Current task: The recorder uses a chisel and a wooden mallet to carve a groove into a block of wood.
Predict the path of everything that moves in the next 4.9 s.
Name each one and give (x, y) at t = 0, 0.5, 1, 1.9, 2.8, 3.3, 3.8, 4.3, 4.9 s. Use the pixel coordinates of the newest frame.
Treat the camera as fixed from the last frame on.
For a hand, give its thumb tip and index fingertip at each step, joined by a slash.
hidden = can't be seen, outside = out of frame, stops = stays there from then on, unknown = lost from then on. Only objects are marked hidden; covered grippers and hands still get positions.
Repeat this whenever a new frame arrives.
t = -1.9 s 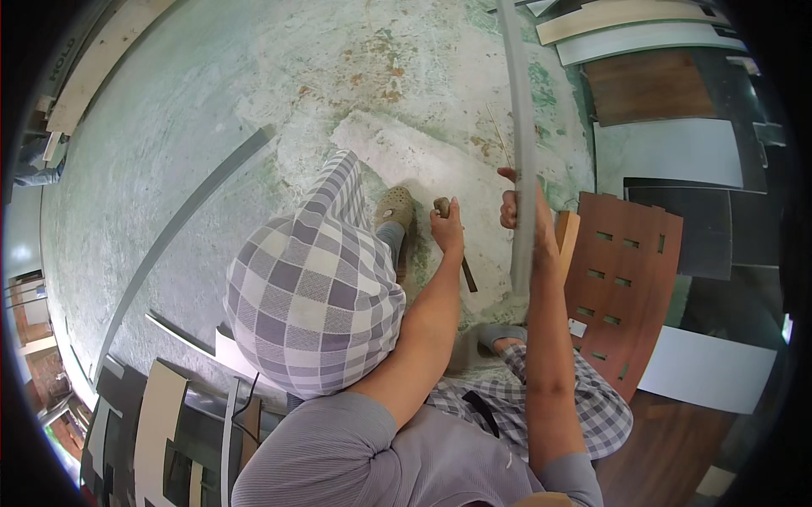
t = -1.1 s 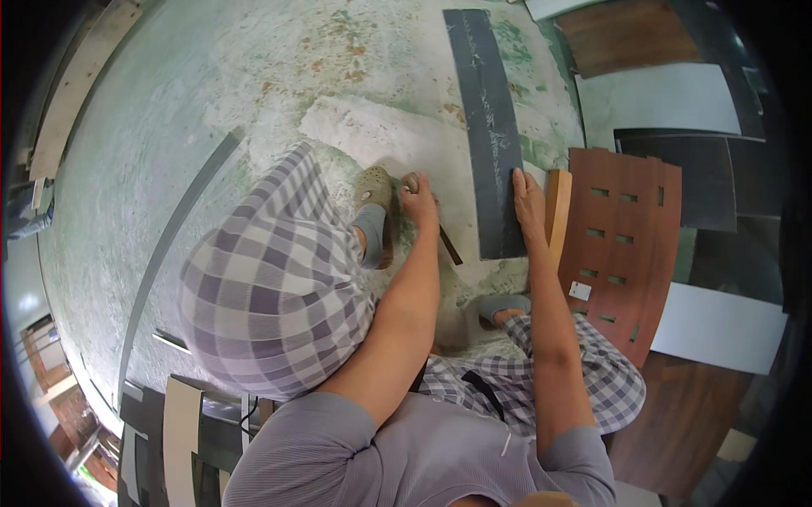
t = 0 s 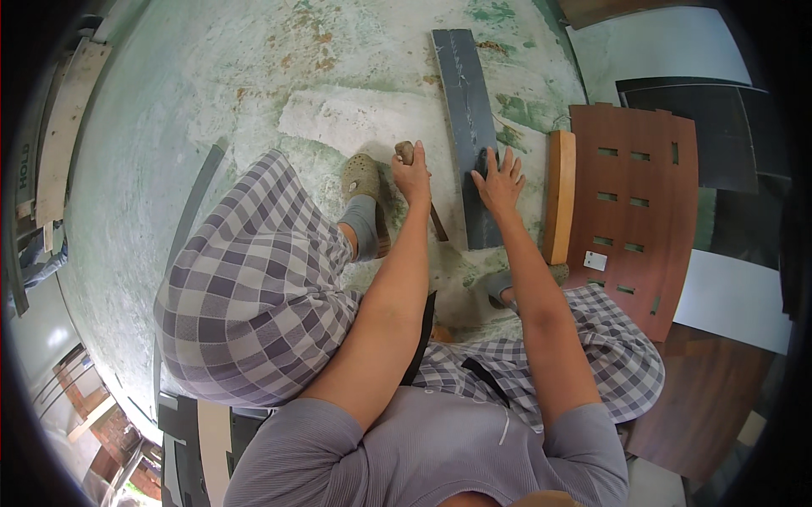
wooden-handled chisel: (419, 188) (426, 182) (447, 147) (525, 189) (531, 158) (536, 175) (516, 143) (511, 141) (530, 168)
left hand: (418, 141)/(412, 155) (429, 136)/(421, 150) (455, 104)/(443, 117) (559, 193)/(555, 172) (561, 166)/(557, 145) (564, 194)/(568, 174) (544, 144)/(533, 122) (535, 141)/(523, 117) (556, 181)/(554, 160)
right hand: (476, 173)/(492, 149) (468, 198)/(481, 169) (474, 226)/(489, 201) (545, 220)/(571, 208) (543, 219)/(575, 208) (542, 220)/(576, 209) (510, 203)/(537, 184) (547, 213)/(579, 207) (543, 216)/(569, 210)

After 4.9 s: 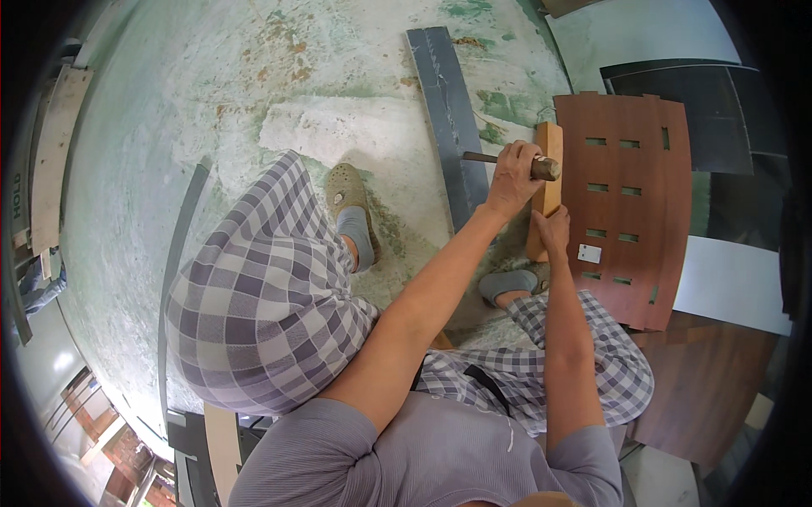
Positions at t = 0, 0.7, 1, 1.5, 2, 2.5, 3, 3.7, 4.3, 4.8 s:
wooden-handled chisel: (514, 162) (514, 153) (514, 149) (517, 156) (515, 156) (504, 138) (449, 105) (443, 108) (447, 109) (467, 112)
light wooden block mallet: (547, 191) (569, 221) (562, 210) (584, 203) (558, 204) (577, 209) (557, 206) (515, 136) (515, 147) (574, 175)
left hand: (541, 174)/(537, 152) (547, 164)/(540, 139) (541, 157)/(536, 134) (544, 165)/(541, 144) (543, 165)/(540, 144) (527, 134)/(515, 113) (472, 102)/(450, 88) (465, 95)/(446, 91) (473, 100)/(454, 93) (490, 116)/(471, 99)
right hand: (534, 213)/(561, 205) (557, 248)/(576, 243) (548, 245)/(582, 224) (554, 246)/(590, 223) (548, 244)/(580, 219) (559, 244)/(587, 221) (557, 239)/(579, 211) (556, 230)/(559, 169) (549, 228)/(552, 172) (586, 221)/(600, 179)

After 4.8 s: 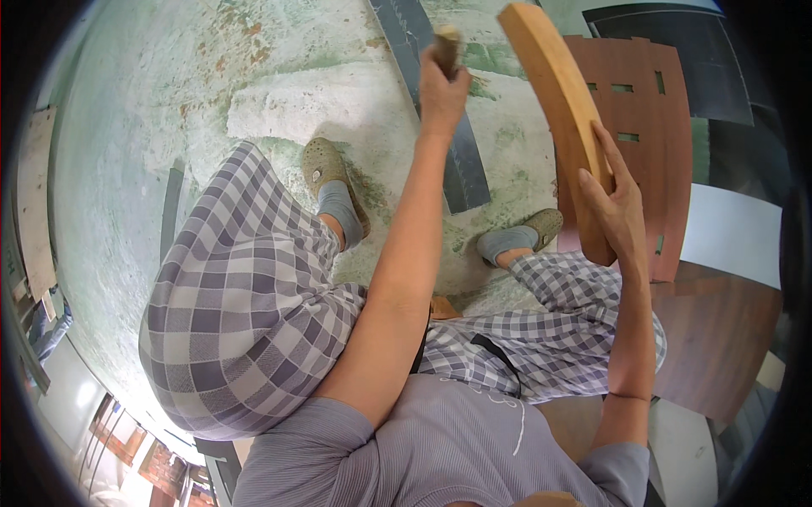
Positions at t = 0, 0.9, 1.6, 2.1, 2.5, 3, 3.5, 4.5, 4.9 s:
wooden-handled chisel: (444, 66) (499, 105) (457, 62) (451, 63) (425, 59) (505, 109) (504, 111) (447, 62) (452, 63)
light wooden block mallet: (571, 124) (571, 149) (581, 106) (523, 101) (564, 120) (597, 132) (575, 156) (551, 110) (552, 131)
left hand: (469, 68)/(446, 52) (524, 113)/(519, 91) (476, 64)/(447, 46) (472, 67)/(446, 49) (448, 58)/(422, 50) (532, 116)/(528, 93) (533, 123)/(531, 98) (467, 62)/(443, 48) (467, 59)/(444, 46)
right hand: (589, 175)/(599, 128) (579, 184)/(600, 149) (588, 166)/(608, 117) (546, 185)/(557, 122) (575, 176)/(590, 126) (605, 176)/(620, 137) (584, 188)/(604, 154) (560, 190)/(580, 131) (551, 171)/(573, 130)

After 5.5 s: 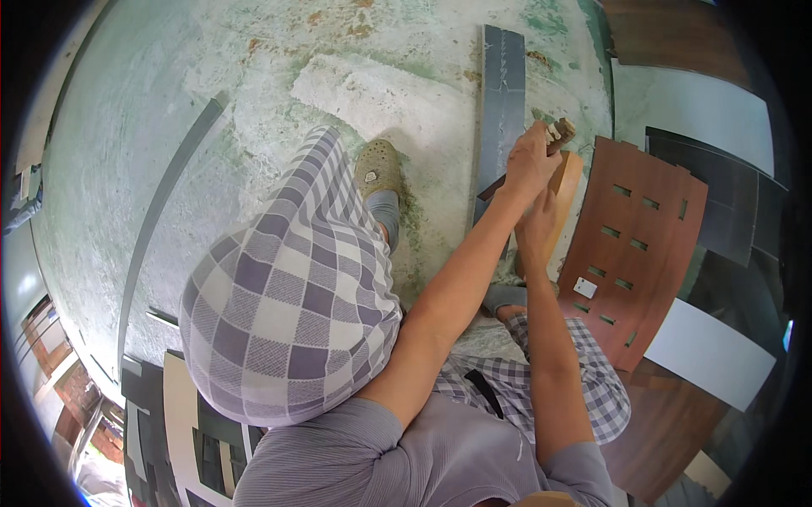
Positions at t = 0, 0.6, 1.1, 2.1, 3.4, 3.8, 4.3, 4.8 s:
dark grey laminated plank: (500, 134) (500, 131) (505, 152) (527, 169) (530, 166) (525, 157) (525, 157) (507, 192)
wooden-handled chisel: (530, 157) (460, 111) (478, 148) (464, 168) (498, 161) (496, 138) (495, 140) (495, 155)
left hand: (554, 150)/(543, 137) (474, 111)/(455, 100) (498, 141)/(485, 137) (486, 136)/(474, 141) (521, 140)/(517, 132) (524, 116)/(516, 107) (517, 111)/(509, 103) (524, 154)/(506, 141)
right hand: (514, 200)/(543, 183) (482, 174)/(521, 156) (501, 179)/(512, 165) (537, 194)/(536, 194) (541, 194)/(539, 181) (534, 194)/(527, 181) (527, 193)/(508, 188) (524, 199)/(492, 198)

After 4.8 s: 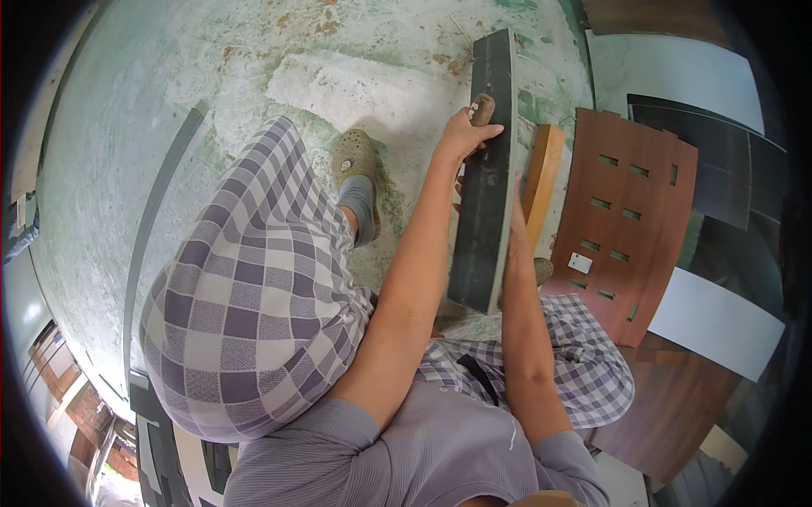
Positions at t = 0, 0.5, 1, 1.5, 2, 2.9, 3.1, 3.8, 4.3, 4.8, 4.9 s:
wooden-handled chisel: (475, 132) (459, 132) (553, 147) (543, 189) (542, 175) (532, 174) (534, 168) (525, 151) (521, 146) (535, 177) (538, 183)
light wooden block mallet: (540, 188) (540, 188) (520, 238) (543, 172) (614, 232) (595, 223) (608, 224) (588, 219) (589, 222) (604, 229) (608, 233)
left hand: (504, 128)/(486, 117) (482, 127)/(468, 122) (584, 150)/(571, 130) (569, 209)/(573, 188) (565, 185)/(563, 165) (557, 178)/(558, 158) (554, 169)/(552, 147) (543, 147)/(538, 123) (540, 145)/(535, 119) (565, 187)/(560, 163) (568, 194)/(564, 171)
right hand: (508, 174)/(476, 176) (490, 181)/(480, 178) (524, 191)/(534, 187) (522, 211)/(543, 206) (605, 265)/(620, 251) (593, 270)/(613, 237) (599, 269)/(618, 236) (594, 266)/(614, 229) (588, 270)/(605, 231) (603, 269)/(621, 238) (605, 270)/(623, 240)

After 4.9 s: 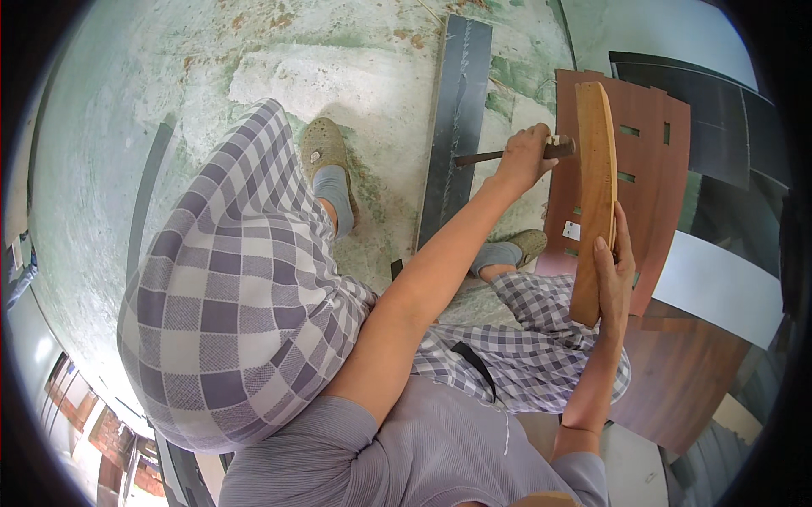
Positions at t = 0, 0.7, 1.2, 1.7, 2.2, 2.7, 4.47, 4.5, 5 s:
wooden-handled chisel: (519, 152) (527, 162) (527, 159) (524, 157) (505, 133) (499, 121) (511, 173) (511, 173) (512, 156)
light wooden block mallet: (596, 200) (621, 205) (617, 207) (587, 206) (585, 199) (600, 181) (574, 205) (579, 204) (591, 202)
left hand: (552, 161)/(545, 137) (558, 179)/(561, 159) (554, 170)/(557, 150) (550, 165)/(554, 145) (534, 134)/(532, 108) (522, 112)/(513, 89) (546, 190)/(551, 169) (545, 189)/(550, 167) (545, 162)/(544, 139)
right hand: (598, 240)/(615, 206) (622, 242)/(638, 213) (608, 238)/(624, 209) (596, 234)/(609, 206) (593, 230)/(604, 198) (599, 230)/(615, 193) (587, 239)/(598, 209) (590, 238)/(601, 208) (598, 233)/(608, 203)

